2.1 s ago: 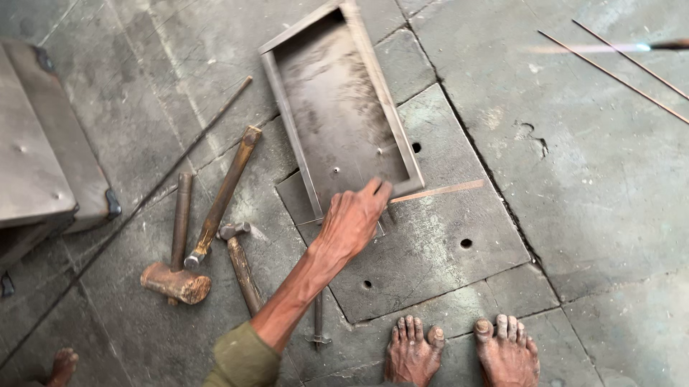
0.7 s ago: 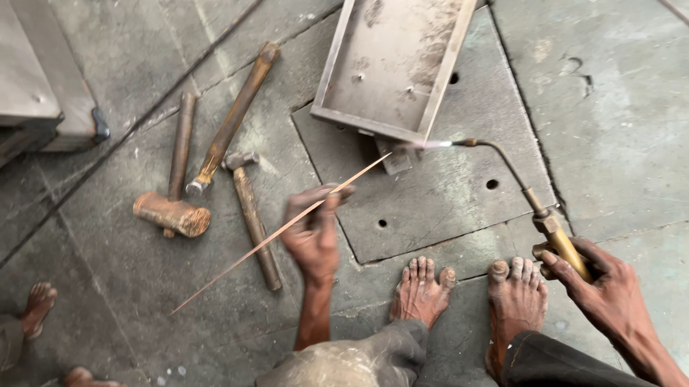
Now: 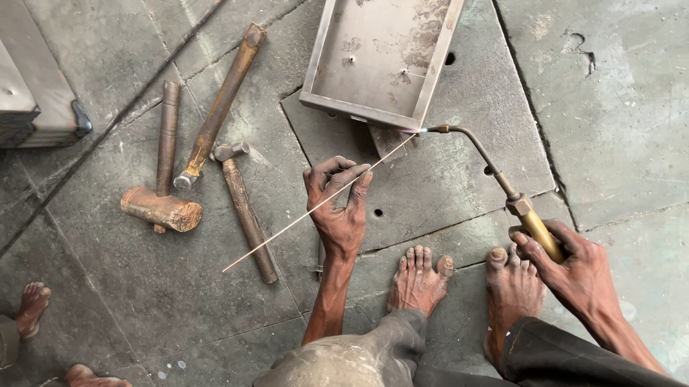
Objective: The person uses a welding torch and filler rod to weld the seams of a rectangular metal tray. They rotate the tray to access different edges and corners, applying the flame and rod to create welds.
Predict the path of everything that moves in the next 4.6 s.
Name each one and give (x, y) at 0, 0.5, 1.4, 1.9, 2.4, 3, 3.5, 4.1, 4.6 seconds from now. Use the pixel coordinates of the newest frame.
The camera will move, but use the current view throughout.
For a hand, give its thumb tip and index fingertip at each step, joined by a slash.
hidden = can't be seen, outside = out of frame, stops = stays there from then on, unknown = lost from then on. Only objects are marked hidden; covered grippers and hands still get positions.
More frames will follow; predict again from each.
thin copper filler rod: (319, 205) (315, 207) (320, 206) (326, 208) (331, 215) (332, 215) (320, 213) stops
left hand: (374, 177)/(368, 167) (371, 178)/(365, 168) (375, 178)/(368, 168) (380, 180)/(373, 169) (383, 183)/(376, 170) (387, 184)/(378, 171) (376, 179)/(367, 168) stops

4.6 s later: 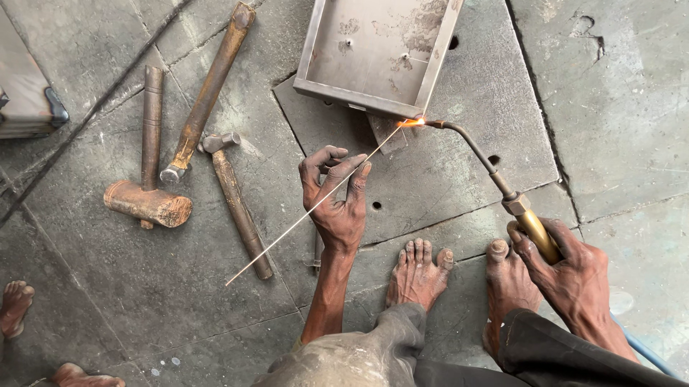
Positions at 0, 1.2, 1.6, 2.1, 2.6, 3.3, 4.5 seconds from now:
thin copper filler rod: (314, 206) (319, 204) (321, 205) (322, 201) (324, 199) (326, 199) (331, 199)

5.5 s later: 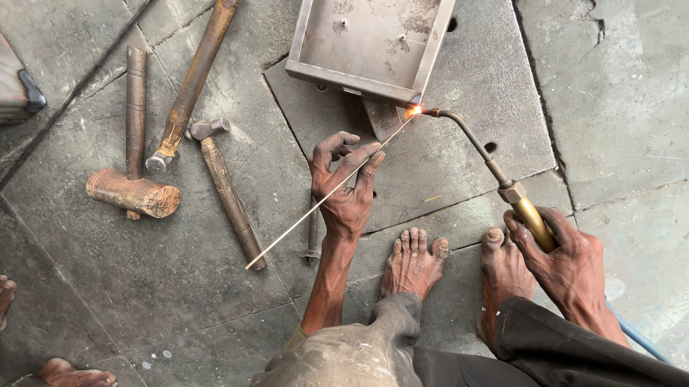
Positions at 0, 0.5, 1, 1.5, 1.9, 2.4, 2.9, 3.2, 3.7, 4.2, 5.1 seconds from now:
brass welding torch: (512, 191) (513, 192) (512, 191) (510, 190) (510, 190) (509, 190) (640, 123) (570, 158) (556, 151) (555, 155) (549, 153)
thin copper filler rod: (331, 192) (340, 199) (342, 199) (346, 200) (349, 199) (332, 189) (306, 138) (311, 92) (306, 79) (300, 72) (294, 73)
left hand: (386, 161)/(378, 146) (390, 163)/(384, 145) (391, 163)/(383, 145) (393, 161)/(385, 143) (392, 161)/(387, 142) (383, 152)/(378, 143) (383, 112)/(377, 102) (397, 98)/(386, 94) (397, 93)/(385, 91) (393, 90)/(380, 91) (388, 91)/(375, 90)
right hand: (514, 231)/(530, 215) (514, 232)/(530, 216) (512, 231)/(530, 216) (512, 230)/(528, 214) (512, 230)/(528, 216) (514, 228)/(529, 214) (486, 261)/(501, 242) (488, 263)/(495, 250) (488, 280)/(491, 252) (484, 254)/(497, 248) (572, 186)/(568, 178)

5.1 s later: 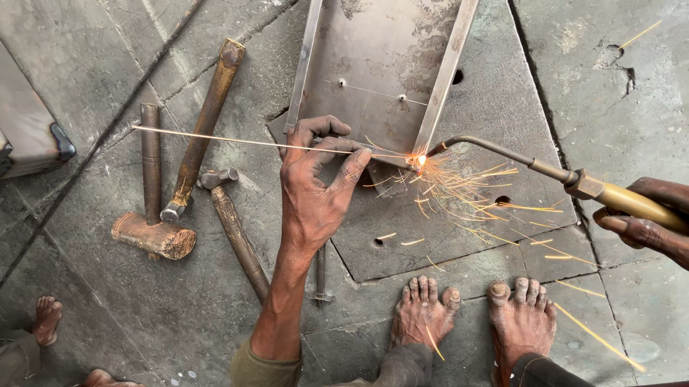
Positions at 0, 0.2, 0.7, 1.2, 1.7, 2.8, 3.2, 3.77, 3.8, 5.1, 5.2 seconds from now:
thin copper filler rod: (273, 144) (273, 145) (276, 150) (278, 149) (281, 150) (279, 154) (280, 155) stops
right hand: (609, 228)/(608, 215) (612, 227)/(611, 217) (608, 227)/(615, 218) (602, 229)/(609, 217) (600, 233)/(606, 217) (555, 260)/(567, 237) (499, 309)/(504, 288) (497, 301)/(505, 289) (496, 299)/(505, 289) (498, 316)/(502, 294) (495, 307)/(507, 290)

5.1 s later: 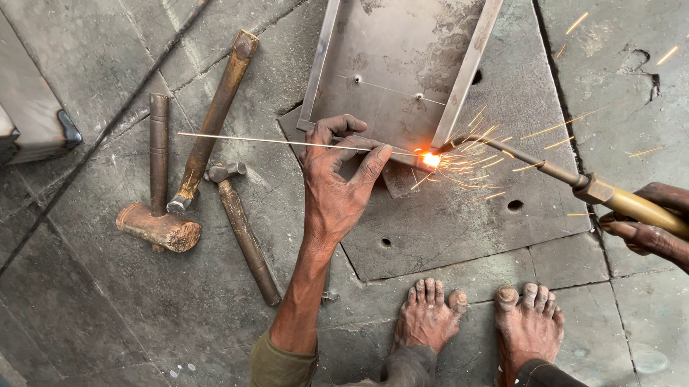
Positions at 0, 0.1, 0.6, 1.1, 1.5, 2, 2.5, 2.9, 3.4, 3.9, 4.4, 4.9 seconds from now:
brass welding torch: (594, 190) (596, 191) (596, 191) (594, 192) (683, 193) (571, 242) (559, 228) (553, 227) (574, 219) (569, 212) (556, 212) (556, 212)
thin copper filler rod: (299, 143) (300, 144) (301, 144) (300, 143) (253, 161) (252, 152) (306, 149) (304, 147) (291, 159) (315, 175) (313, 169) (312, 166)
left hand: (392, 156)/(379, 149) (391, 156)/(379, 149) (393, 158)/(381, 149) (392, 157)/(381, 149) (345, 138)/(354, 136) (345, 151)/(351, 146) (374, 155)/(364, 146) (372, 154)/(364, 145) (359, 143)/(356, 137) (379, 164)/(369, 156) stops
right hand: (505, 317)/(510, 295) (503, 307)/(515, 291) (504, 293)/(523, 292) (503, 306)/(512, 293) (506, 304)/(517, 296) (564, 294)/(573, 278) (554, 288)/(566, 264) (549, 289)/(565, 267) (570, 274)/(574, 254) (566, 274)/(575, 248) (554, 273)/(571, 253) (556, 274)/(570, 251)

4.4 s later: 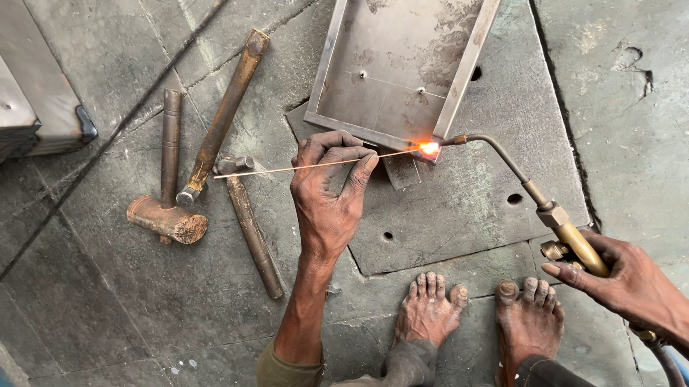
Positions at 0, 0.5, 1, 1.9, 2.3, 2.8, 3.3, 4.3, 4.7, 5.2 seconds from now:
rectangular metal tray: (401, 68) (401, 68) (401, 68) outside outside outside stops
brass welding torch: (552, 215) (551, 215) (556, 214) (662, 193) outside (657, 154) (588, 120) (510, 143) stops
thin copper filler rod: (318, 164) (316, 162) (301, 172) (439, 58) (356, 19) (290, 116) (200, 183) (312, 169) stops
square-headed hammer with yellowish handle: (224, 117) (224, 117) (224, 117) (224, 117) (224, 117) (261, 89) (224, 193) (211, 185) stops
left hand: (378, 160)/(368, 152) (377, 159)/(367, 151) (365, 154)/(359, 147) (433, 42)/(430, 37) (363, 1)/outside (260, 83)/(245, 73) (210, 170)/(219, 168) (331, 153)/(324, 150) (336, 155)/(324, 150) (337, 154)/(324, 147)
right hand: (550, 273)/(567, 255) (553, 275)/(567, 253) (554, 271)/(563, 251) (517, 262)/(532, 244) (519, 258)/(534, 241) (527, 251)/(541, 230) (593, 186)/(593, 157) (501, 205)/(527, 184) stops

